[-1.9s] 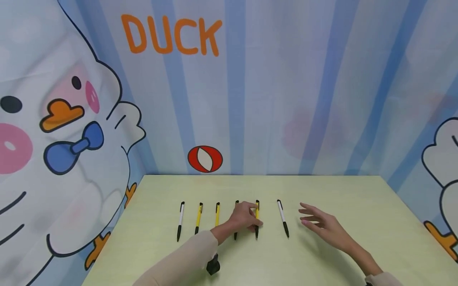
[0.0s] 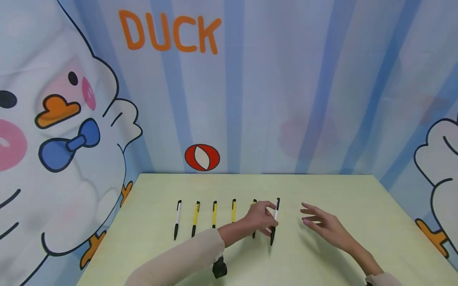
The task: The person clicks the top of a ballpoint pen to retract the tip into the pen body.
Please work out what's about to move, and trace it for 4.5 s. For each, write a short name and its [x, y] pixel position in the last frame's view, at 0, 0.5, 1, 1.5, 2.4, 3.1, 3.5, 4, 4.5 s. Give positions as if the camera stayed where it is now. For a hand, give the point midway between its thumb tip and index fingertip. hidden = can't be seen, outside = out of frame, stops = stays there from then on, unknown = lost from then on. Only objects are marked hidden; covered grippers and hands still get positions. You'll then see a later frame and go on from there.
white ballpoint pen with black grip: [275, 220] [260, 220] [250, 221] [257, 220] [253, 220] [245, 213] [254, 213] [279, 211] [288, 223]
left hand: [274, 212] [260, 208] [250, 206] [255, 204] [253, 205] [245, 201] [252, 199] [276, 200] [285, 213]
right hand: [296, 207] [282, 203] [268, 202] [256, 203] [250, 206] [271, 208] [290, 208] [310, 209] [320, 211]

